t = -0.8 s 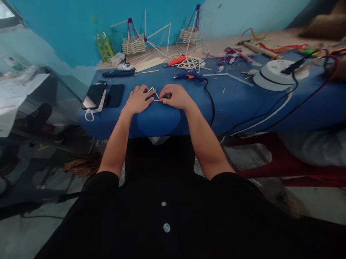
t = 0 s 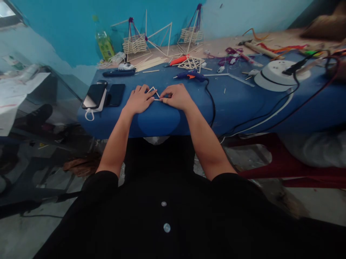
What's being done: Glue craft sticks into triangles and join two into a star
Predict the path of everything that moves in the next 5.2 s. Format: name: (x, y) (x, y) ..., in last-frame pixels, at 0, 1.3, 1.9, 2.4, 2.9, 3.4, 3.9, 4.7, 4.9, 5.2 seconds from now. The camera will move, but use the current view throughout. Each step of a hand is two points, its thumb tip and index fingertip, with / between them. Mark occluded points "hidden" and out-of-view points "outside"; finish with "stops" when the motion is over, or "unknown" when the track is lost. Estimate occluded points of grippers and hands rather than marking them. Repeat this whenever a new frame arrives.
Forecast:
left hand: (153, 98)/(156, 91) (153, 98)/(156, 91) (153, 97)/(156, 91) (150, 100)/(153, 85) (133, 94)/(139, 85) (135, 95)/(140, 88) (134, 95)/(140, 90) (137, 98)/(147, 90) stops
right hand: (160, 100)/(160, 100) (162, 100)/(160, 101) (161, 101)/(159, 101) (162, 100)/(159, 101) (162, 100)/(159, 100) (164, 100)/(161, 99) (157, 103)/(153, 98) (153, 97)/(151, 98) (152, 98)/(150, 97) (150, 98)/(147, 95)

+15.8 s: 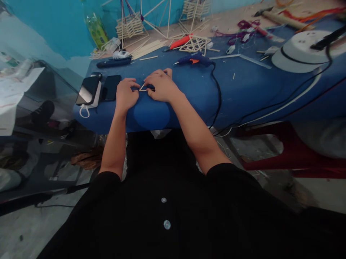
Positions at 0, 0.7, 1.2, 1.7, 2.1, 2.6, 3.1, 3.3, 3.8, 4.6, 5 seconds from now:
left hand: (134, 92)/(139, 88) (134, 92)/(139, 88) (135, 91)/(139, 90) (134, 89)/(140, 88) (134, 90)/(140, 90) (134, 91)/(137, 85) (136, 87)/(137, 87) (134, 84)/(136, 85) (85, 74)/(105, 88) (141, 90)/(141, 88) (138, 88)/(141, 87)

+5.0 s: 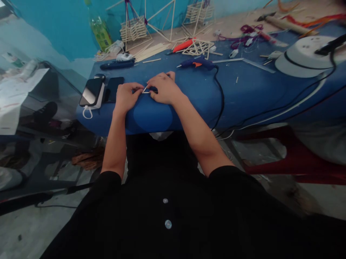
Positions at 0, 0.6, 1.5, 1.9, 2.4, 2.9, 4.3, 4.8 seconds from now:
left hand: (141, 90)/(144, 89) (134, 95)/(143, 92) (138, 94)/(143, 90) (139, 93)/(146, 92) (140, 92)/(147, 90) (139, 91)/(141, 90) (138, 94)/(144, 91) (137, 94)/(144, 90)
right hand: (151, 91)/(147, 90) (151, 91)/(147, 90) (151, 91)/(147, 90) (151, 91)/(145, 83) (163, 81)/(157, 81) (161, 82)/(156, 83) (160, 81)/(156, 83) (168, 77)/(160, 78)

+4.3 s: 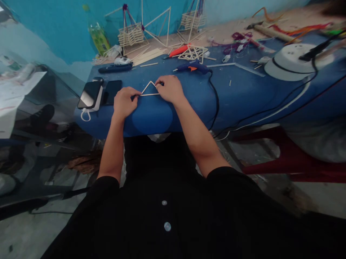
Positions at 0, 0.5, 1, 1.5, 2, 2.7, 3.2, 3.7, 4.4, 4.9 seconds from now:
right hand: (157, 85)/(154, 87) (165, 80)/(157, 82) (158, 86)/(157, 85) (157, 88)/(155, 87) (162, 93)/(158, 90) (161, 95)/(156, 95) stops

